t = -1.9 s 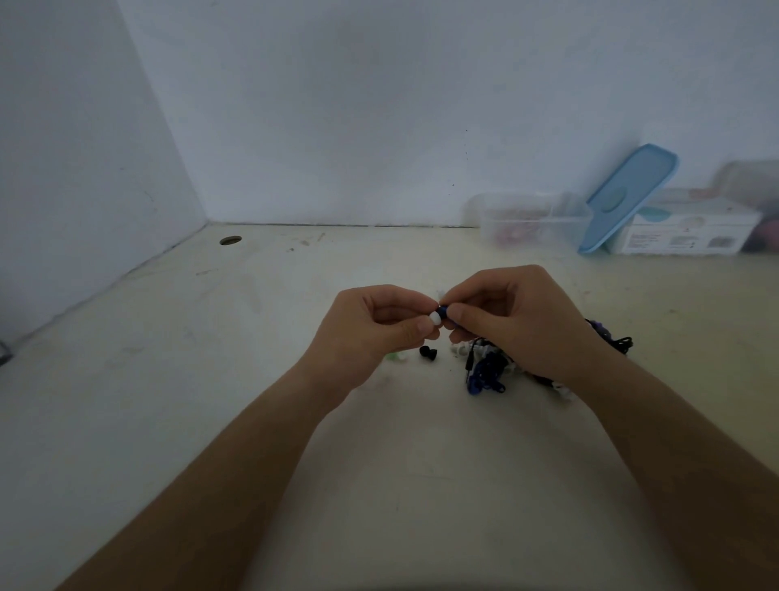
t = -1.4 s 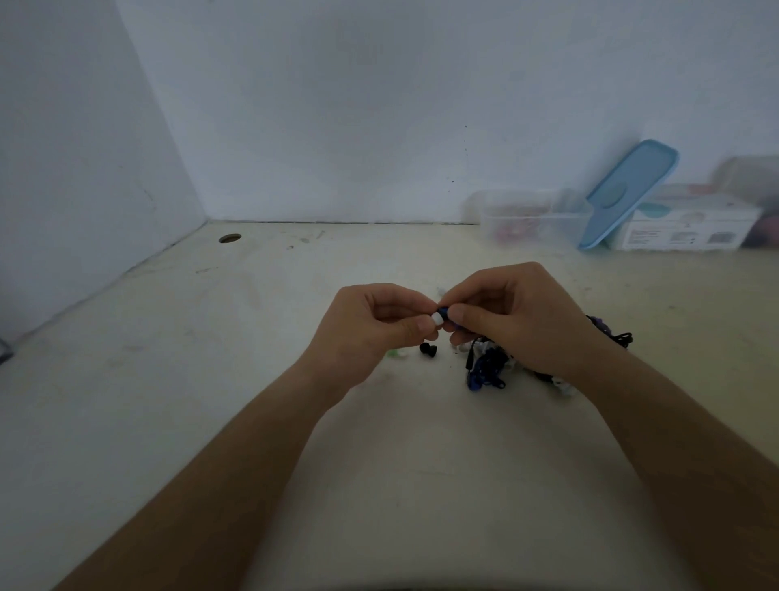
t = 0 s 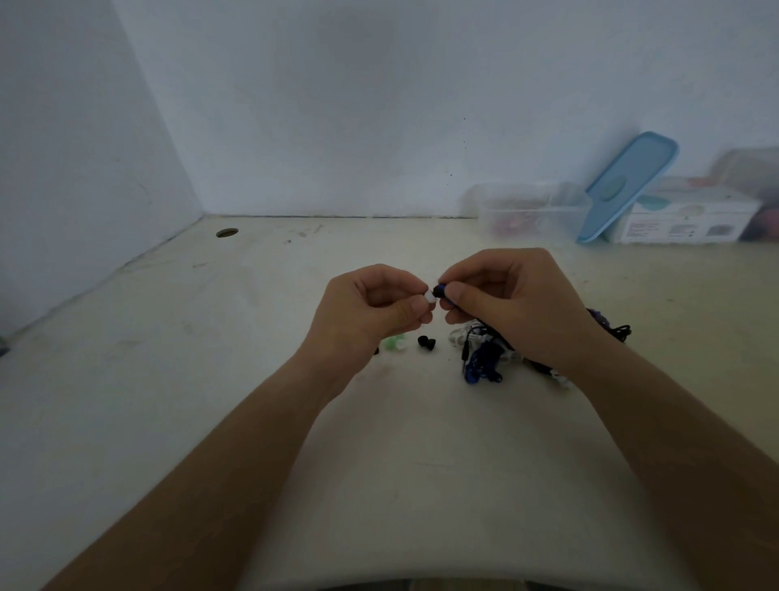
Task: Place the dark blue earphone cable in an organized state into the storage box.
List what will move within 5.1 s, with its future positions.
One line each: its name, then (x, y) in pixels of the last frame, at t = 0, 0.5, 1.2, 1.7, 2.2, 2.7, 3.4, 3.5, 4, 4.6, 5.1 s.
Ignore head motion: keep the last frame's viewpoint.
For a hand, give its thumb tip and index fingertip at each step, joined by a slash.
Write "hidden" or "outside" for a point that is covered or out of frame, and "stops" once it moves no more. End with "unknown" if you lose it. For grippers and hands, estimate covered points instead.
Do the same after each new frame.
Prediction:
right hand: (450, 289)/(442, 284) (453, 283)/(446, 277) (454, 286)/(445, 282) (452, 290)/(442, 286) (447, 294)/(441, 291) (444, 283)/(436, 284) (447, 283)/(438, 283) (449, 283)/(440, 280) (450, 285)/(442, 279) (446, 287)/(446, 286) (477, 310)/(458, 299)

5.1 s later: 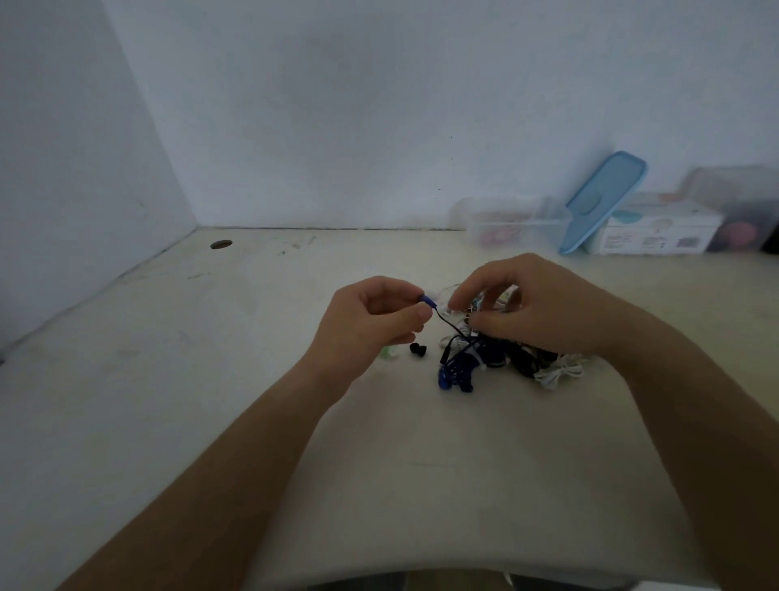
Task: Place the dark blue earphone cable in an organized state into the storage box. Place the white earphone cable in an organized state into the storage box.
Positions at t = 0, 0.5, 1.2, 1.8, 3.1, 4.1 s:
dark blue earphone cable: (464, 364) (467, 338) (494, 232) (519, 187) (534, 241) (534, 241)
white earphone cable: hidden hidden (502, 311) (502, 311) (504, 308) (501, 220)
left hand: (426, 310)/(422, 299) (424, 305)/(432, 302) (468, 223)/(481, 225) (503, 179)/(504, 167) (479, 309)/(488, 306) (487, 273)/(494, 254)
right hand: (465, 317)/(446, 307) (470, 352)/(463, 331) (497, 231)/(494, 220) (530, 188)/(526, 177) (526, 298)/(520, 298) (505, 226)/(507, 212)

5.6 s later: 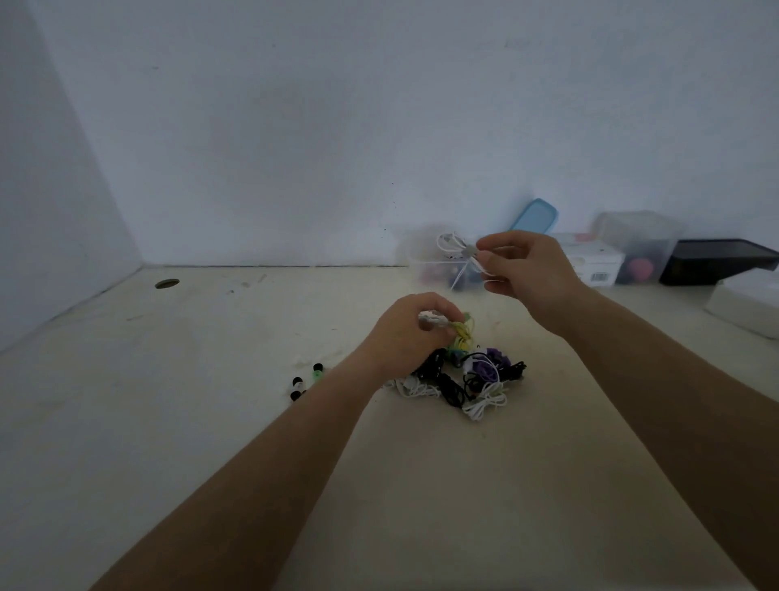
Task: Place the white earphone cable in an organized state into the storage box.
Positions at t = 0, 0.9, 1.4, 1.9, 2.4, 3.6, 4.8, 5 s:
white earphone cable: (465, 252) (438, 257) (417, 263) (425, 310) (420, 400) (430, 383) (426, 390) (425, 391)
yellow-green earphone cable: (461, 336) (457, 354) stops
left hand: (456, 333)/(462, 324) (398, 334)/(412, 323) (391, 342)/(392, 337) (379, 365)/(383, 352) (379, 376)/(379, 379) (337, 386)/(339, 379) (343, 358)/(347, 340) (343, 359)/(349, 342)
right hand: (479, 257)/(477, 249) (444, 264)/(434, 251) (422, 276)/(410, 261) (427, 318)/(401, 310) (424, 373)/(418, 370) (374, 334)/(366, 338) (367, 348)/(364, 344) (370, 345)/(364, 341)

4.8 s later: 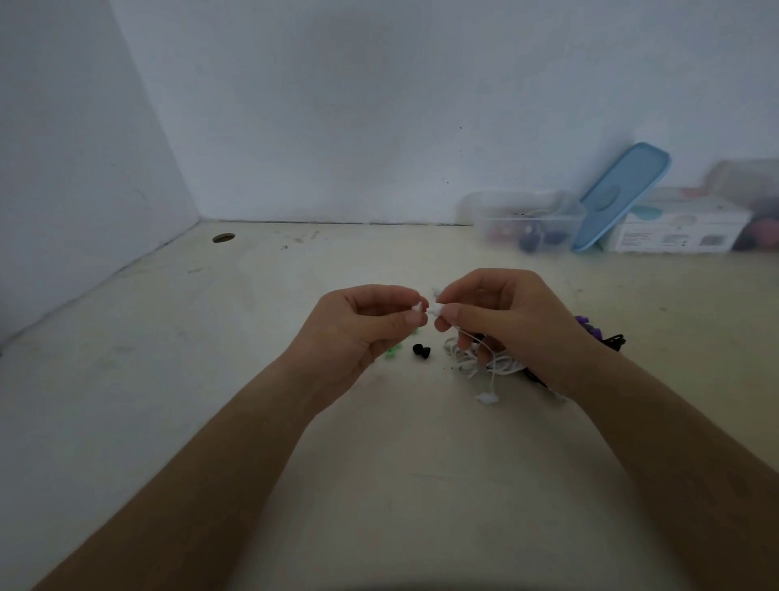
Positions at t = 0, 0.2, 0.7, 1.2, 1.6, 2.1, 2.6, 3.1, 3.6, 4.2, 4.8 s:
white earphone cable: (498, 361) (497, 361) (496, 362) (498, 364) (499, 366) (500, 369) (504, 372) (468, 408) (479, 381) (493, 349) (496, 365)
white ear tip: (417, 307) (422, 310) (424, 309) (425, 313) (426, 319) (428, 325) (434, 316) hidden hidden hidden hidden
left hand: (416, 320)/(418, 301) (416, 321)/(421, 302) (415, 317)/(422, 300) (417, 319)/(423, 304) (421, 323)/(426, 310) (422, 329)/(426, 313) (432, 320)/(438, 304) (442, 337)/(451, 332) (428, 340)/(428, 330) (378, 331)/(385, 330) (380, 369)/(394, 357)
right hand: (443, 310)/(438, 305) (445, 308)/(438, 302) (443, 309)/(438, 304) (445, 310)/(439, 304) (442, 316)/(438, 313) (439, 322)/(438, 315) (445, 317)/(444, 310) (445, 382)/(436, 373) (412, 394)/(402, 391) (470, 282)/(455, 279) (446, 305)/(433, 304)

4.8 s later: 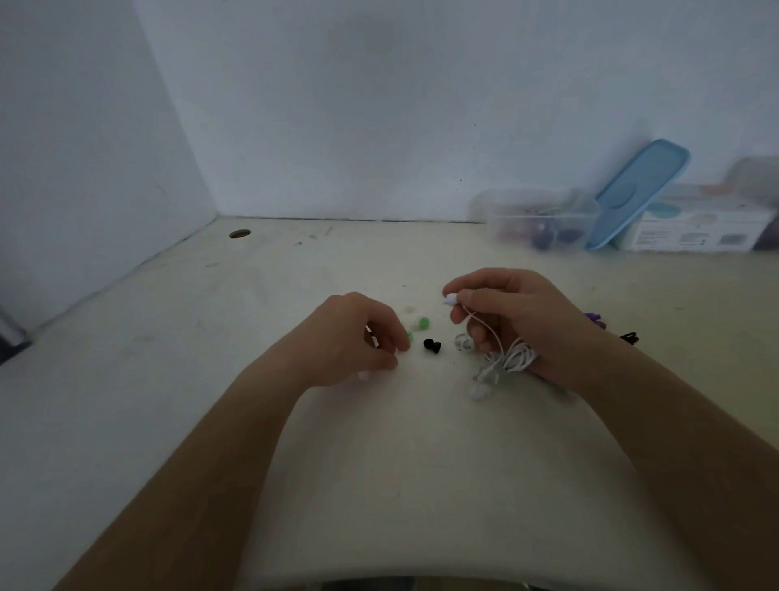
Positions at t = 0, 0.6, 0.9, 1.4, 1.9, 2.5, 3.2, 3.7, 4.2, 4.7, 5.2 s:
white earphone cable: (505, 359) (505, 368) (504, 368) (474, 384) (472, 383) (474, 381) (474, 386) (475, 389) (478, 354) (464, 266) (531, 150)
white ear tip: hidden hidden (416, 314) (429, 313) (434, 310) (437, 311) (439, 317) (440, 318) (460, 280) (512, 223) hidden
left hand: (390, 362)/(404, 350) (386, 341)/(401, 329) (415, 321)/(417, 297) (428, 319)/(428, 291) (435, 316)/(434, 293) (433, 318)/(437, 292) (438, 321)/(441, 299) (440, 321)/(441, 303) (495, 383)/(483, 320) (492, 282)/(487, 267) (541, 166)/(536, 152)
right hand: (457, 300)/(444, 299) (460, 312)/(449, 310) (458, 315)/(449, 308) (458, 312)/(452, 304) (458, 310)/(450, 304) (459, 309)/(451, 304) (454, 316)/(450, 312) (453, 317)/(449, 315) (476, 284)/(465, 280) (522, 231)/(518, 226) (568, 140)/(567, 136)

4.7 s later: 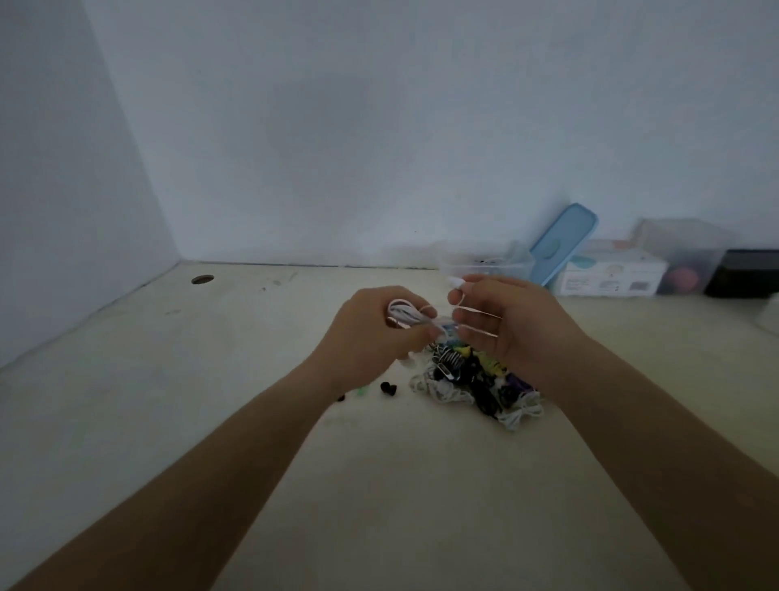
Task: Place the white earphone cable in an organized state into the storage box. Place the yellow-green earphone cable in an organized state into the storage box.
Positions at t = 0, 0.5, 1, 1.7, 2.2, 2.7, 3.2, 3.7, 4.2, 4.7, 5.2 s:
white earphone cable: (414, 316) (471, 212) (474, 274) stops
yellow-green earphone cable: (489, 363) (489, 363) (489, 363) (486, 351) (479, 283) (492, 303) (493, 395) (461, 412) (443, 377) (437, 384) (434, 398)
left hand: (437, 331)/(433, 318) (480, 226)/(475, 214) (459, 238)/(456, 232) (452, 335)/(461, 335) (444, 340)/(465, 305) (435, 337)/(443, 330) (439, 380)/(440, 354) (431, 370)/(425, 356) (365, 309)/(370, 305) (380, 345)/(386, 343) (389, 348)/(395, 348)
right hand: (460, 287)/(457, 283) (499, 206)/(499, 203) (505, 234)/(496, 227) (477, 362)/(485, 351) (468, 269)/(469, 269) (491, 292)/(470, 285) (468, 345)/(458, 346) (438, 347)/(426, 350) (427, 321)/(421, 325) (415, 329)/(410, 339) (408, 342)/(406, 341)

